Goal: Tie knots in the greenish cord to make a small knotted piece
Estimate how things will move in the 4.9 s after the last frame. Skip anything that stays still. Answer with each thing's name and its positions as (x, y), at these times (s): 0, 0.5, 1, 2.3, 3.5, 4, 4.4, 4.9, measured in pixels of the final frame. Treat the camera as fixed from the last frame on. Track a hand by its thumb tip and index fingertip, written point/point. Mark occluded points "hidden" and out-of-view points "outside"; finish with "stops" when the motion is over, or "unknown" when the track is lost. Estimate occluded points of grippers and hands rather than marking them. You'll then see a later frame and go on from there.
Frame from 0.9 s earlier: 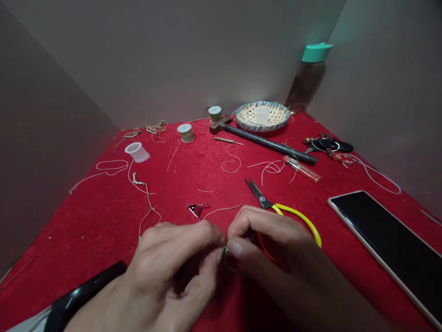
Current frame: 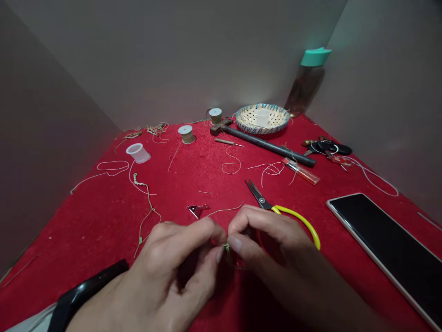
green knotted cord: (227, 247) (228, 247) (221, 241) (219, 253) (218, 237) (198, 201) (214, 233) (221, 233)
left hand: (217, 249)/(225, 258) (219, 249)/(224, 260) (237, 230)/(229, 233) (236, 233)/(223, 245) (214, 222)/(209, 242) (194, 193)/(192, 209) (213, 224)/(212, 236) (214, 229)/(212, 241)
right hand: (231, 235)/(232, 253) (234, 232)/(235, 253) (228, 235)/(237, 258) (214, 271)/(199, 261) (233, 245)/(227, 255) (215, 282)/(216, 302) (232, 229)/(223, 222) (237, 226)/(232, 246)

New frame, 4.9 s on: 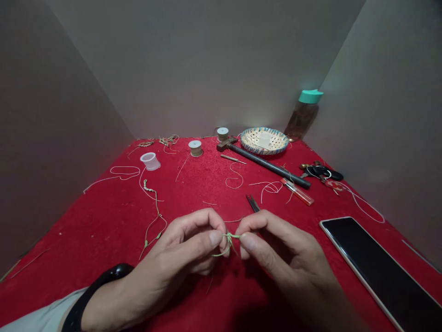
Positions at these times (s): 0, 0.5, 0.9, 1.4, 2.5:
green knotted cord: (229, 237) (232, 250) (233, 250) (232, 243) (230, 247)
left hand: (223, 233)/(220, 243) (234, 242)/(229, 254) (233, 240)/(226, 254) (228, 236)/(223, 246) (229, 238)/(223, 258)
right hand: (242, 232)/(237, 249) (241, 230)/(247, 249) (242, 227)/(253, 244) (240, 231)/(246, 252) (239, 239)/(240, 256)

